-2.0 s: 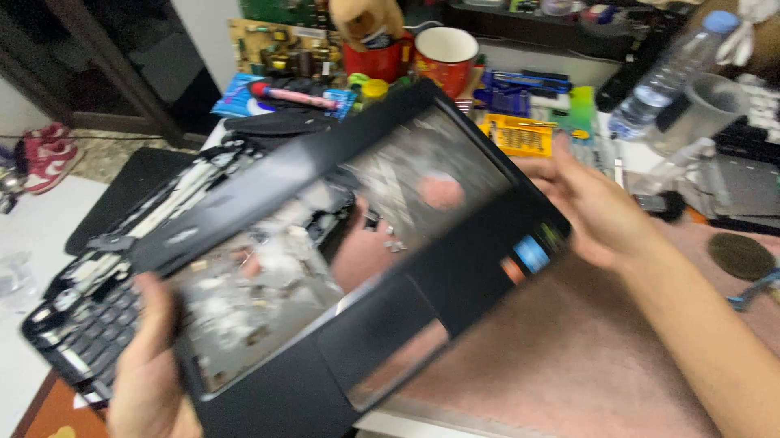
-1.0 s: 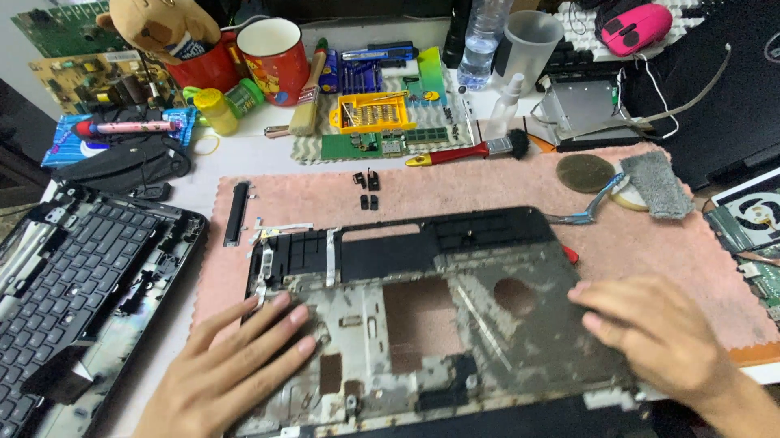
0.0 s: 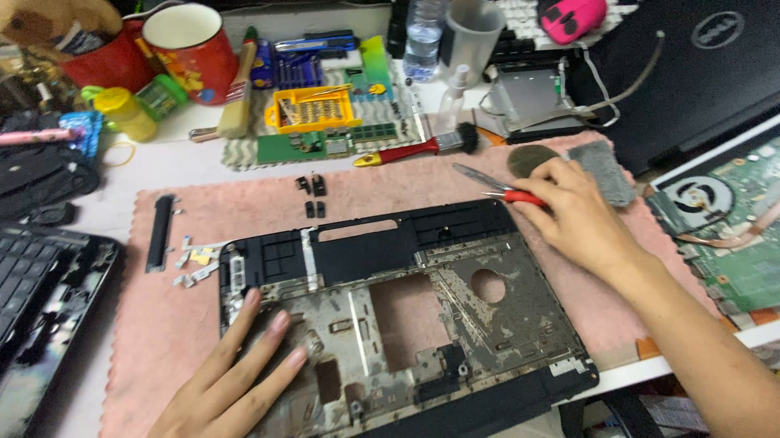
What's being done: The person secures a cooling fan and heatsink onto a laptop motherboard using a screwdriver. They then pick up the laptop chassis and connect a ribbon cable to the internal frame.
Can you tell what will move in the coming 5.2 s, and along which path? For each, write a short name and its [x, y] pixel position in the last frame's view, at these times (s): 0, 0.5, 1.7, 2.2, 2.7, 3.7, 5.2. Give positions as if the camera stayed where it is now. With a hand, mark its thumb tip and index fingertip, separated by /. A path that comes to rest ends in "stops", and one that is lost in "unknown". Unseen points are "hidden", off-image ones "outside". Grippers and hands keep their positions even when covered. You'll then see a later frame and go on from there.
black laptop palm rest frame: [400, 326] [388, 329] [329, 340] [339, 329] [339, 339] [339, 339] [324, 361]
white ribbon cable with small yellow board: [201, 258] [201, 258] [206, 229] [230, 226] [234, 233] [247, 284] outside
red-handled screwdriver: [519, 197] [505, 206] stops
blue-handled metal cutters: [497, 185] [462, 186] stops
white ribbon cable with blue tips: [197, 273] [197, 273] [188, 239] [200, 218] [220, 220] stops
left hand: [274, 427]/[303, 356] [187, 404]/[266, 335] [204, 414]/[222, 387] [211, 400]/[233, 375] [174, 351]/[189, 316] [216, 330]/[203, 314] outside
right hand: [514, 205]/[509, 184] [433, 262]/[421, 236] [218, 233]/[185, 219] [243, 214]/[234, 215] [233, 245]/[238, 229] [266, 272]/[261, 286] outside

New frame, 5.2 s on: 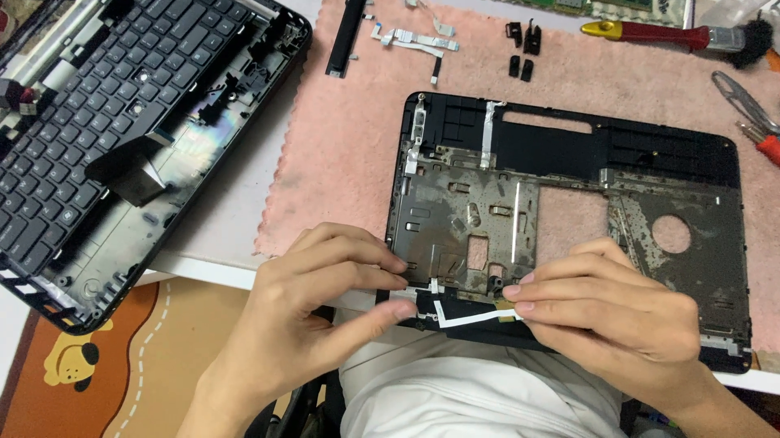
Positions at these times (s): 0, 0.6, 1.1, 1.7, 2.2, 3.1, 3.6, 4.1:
white ribbon cable with small yellow board: [473, 318] [472, 309] [474, 303] [468, 318] [462, 310] [464, 325] [467, 323] [464, 303]
left hand: [412, 309]/[403, 292] [438, 334]/[420, 309] [437, 318]/[419, 301] [430, 301]/[433, 295] [430, 286]/[422, 285] [403, 311]/[379, 274] [431, 309]/[421, 277] [440, 293]/[422, 271]
right hand: [520, 327]/[517, 311] [518, 332]/[523, 323] [520, 324]/[511, 312] [517, 330]/[508, 316] [506, 320]/[503, 315] [519, 345]/[506, 334] [508, 365]/[505, 351] [496, 338]/[499, 326]

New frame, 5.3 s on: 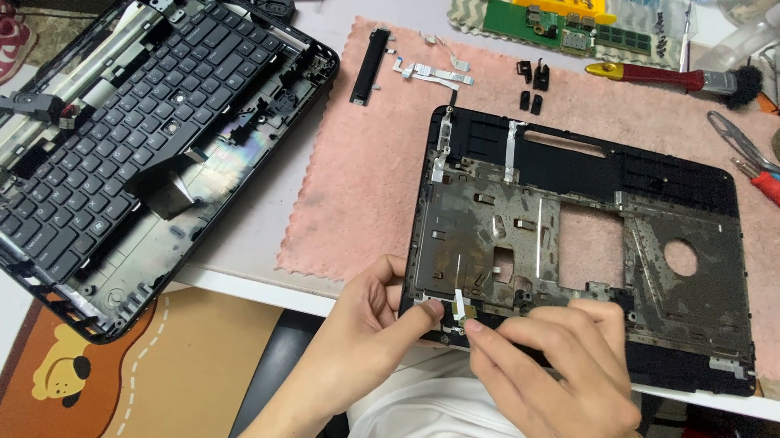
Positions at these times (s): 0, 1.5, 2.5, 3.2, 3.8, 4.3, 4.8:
black laptop palm rest frame: [581, 243] [585, 243] [587, 204] [587, 200] [586, 201] stops
white ribbon cable with small yellow board: [461, 307] [461, 311] [464, 250] [462, 247] [466, 247] [462, 250] [460, 251]
left hand: [439, 302]/[438, 287] [451, 304]/[440, 285] [453, 246]/[444, 233] [452, 246]/[444, 229] [454, 248]/[443, 229] [455, 254]/[443, 227] [443, 249]/[443, 230]
right hand: [470, 331]/[472, 327] [467, 329]/[468, 327] [479, 278]/[477, 265] [480, 271]/[474, 256] [474, 279]/[474, 259] [474, 288]/[469, 265] [473, 288]/[470, 272]

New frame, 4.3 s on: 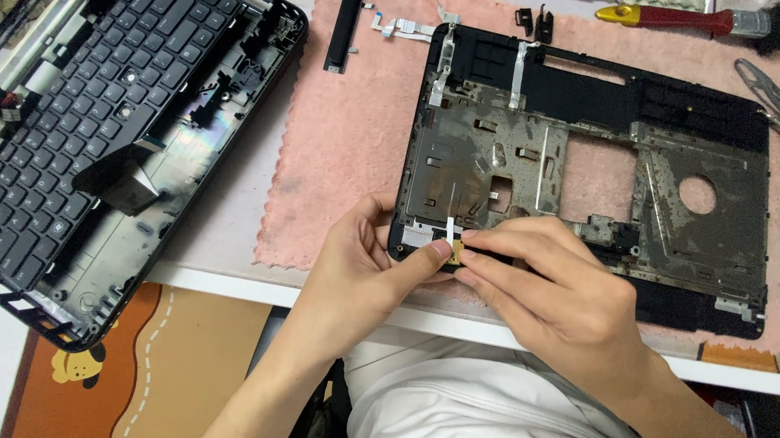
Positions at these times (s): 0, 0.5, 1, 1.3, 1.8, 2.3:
left hand: [445, 243]/[433, 212] [433, 237]/[433, 215] [437, 241]/[432, 212] [438, 239]/[431, 212] [436, 236]/[434, 207] [420, 249]/[391, 217]

